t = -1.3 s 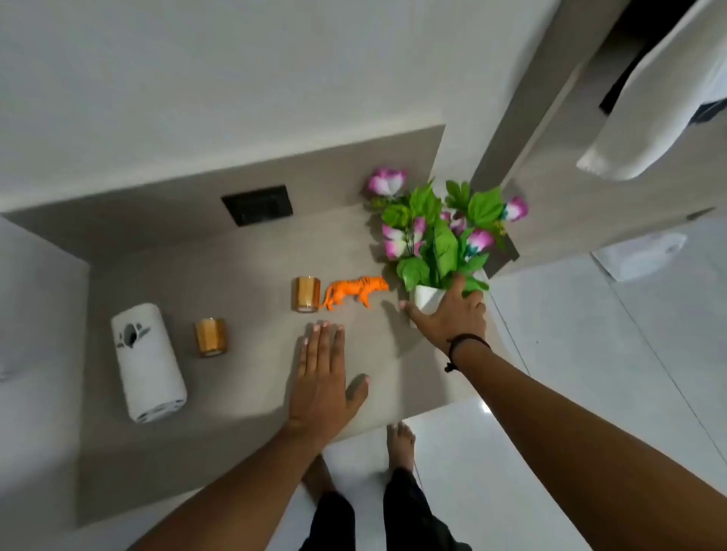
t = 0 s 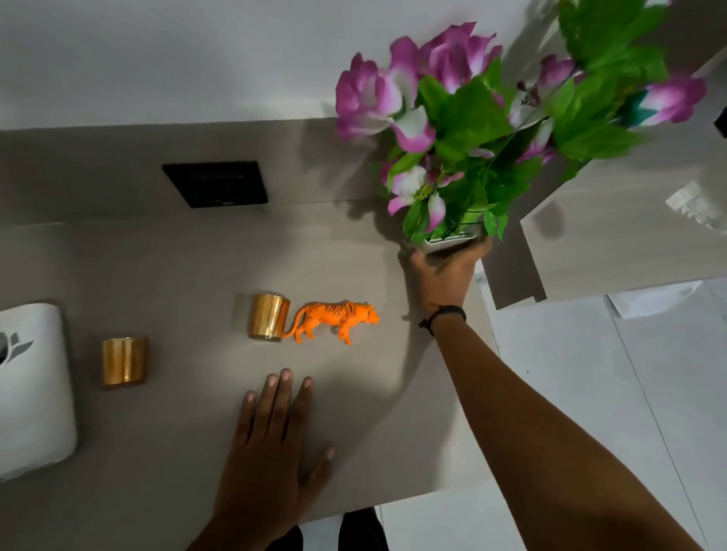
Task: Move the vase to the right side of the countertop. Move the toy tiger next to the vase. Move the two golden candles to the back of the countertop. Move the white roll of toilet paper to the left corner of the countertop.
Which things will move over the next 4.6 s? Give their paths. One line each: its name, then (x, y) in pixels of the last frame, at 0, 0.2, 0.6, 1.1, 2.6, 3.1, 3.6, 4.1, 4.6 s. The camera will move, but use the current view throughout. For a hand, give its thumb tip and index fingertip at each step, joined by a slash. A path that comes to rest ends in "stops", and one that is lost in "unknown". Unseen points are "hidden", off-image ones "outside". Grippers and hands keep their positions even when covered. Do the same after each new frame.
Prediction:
orange toy tiger: (334, 317) (334, 317) (328, 329) (350, 238) (358, 233) stops
golden candle: (269, 316) (269, 316) (269, 316) (269, 316) (281, 229) (272, 220) stops
golden candle: (124, 360) (124, 360) (124, 360) (124, 360) (177, 240) (171, 232) stops
white roll-shaped dispenser with lotus motif: (32, 389) (32, 389) (32, 389) (32, 389) (32, 389) (32, 389) outside outside outside
left hand: (322, 448)/(301, 382) (325, 446)/(301, 381) (331, 444)/(306, 380) (326, 450)/(301, 381) (202, 244)/(165, 233) (120, 295)/(25, 274) (33, 314)/outside outside (8, 244)/outside
right hand: (410, 249)/(467, 227) (385, 292)/(413, 276) (327, 334)/(342, 315) (346, 255)/(361, 249) (268, 248)/(291, 221) (208, 391)/(236, 319) (220, 408)/(239, 341) (227, 407)/(242, 340) (234, 410)/(246, 340)

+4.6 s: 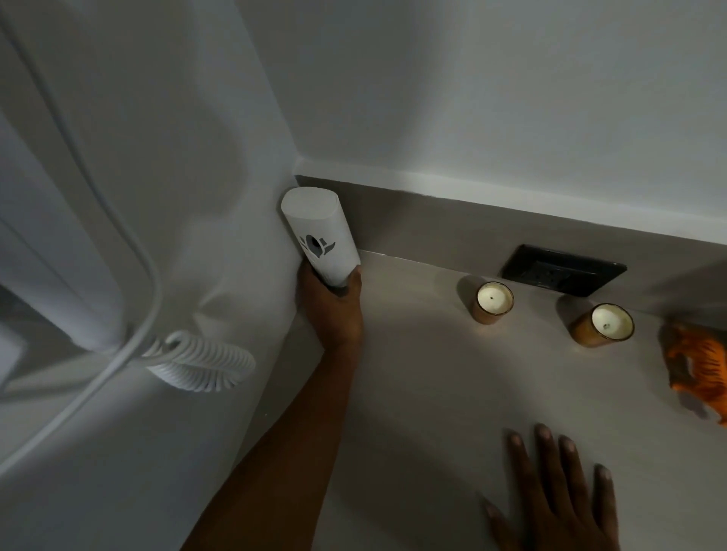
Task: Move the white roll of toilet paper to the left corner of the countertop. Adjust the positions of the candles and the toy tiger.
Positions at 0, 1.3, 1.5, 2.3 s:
golden candle: (603, 325) (590, 314) stops
left hand: (358, 269)/(315, 257) (507, 309)/(461, 295) (527, 343)/(447, 309) (554, 428)/(530, 360)
right hand: (484, 505)/(518, 436) (562, 320)/(598, 307) (564, 336)/(623, 321) (695, 375)/(706, 381)

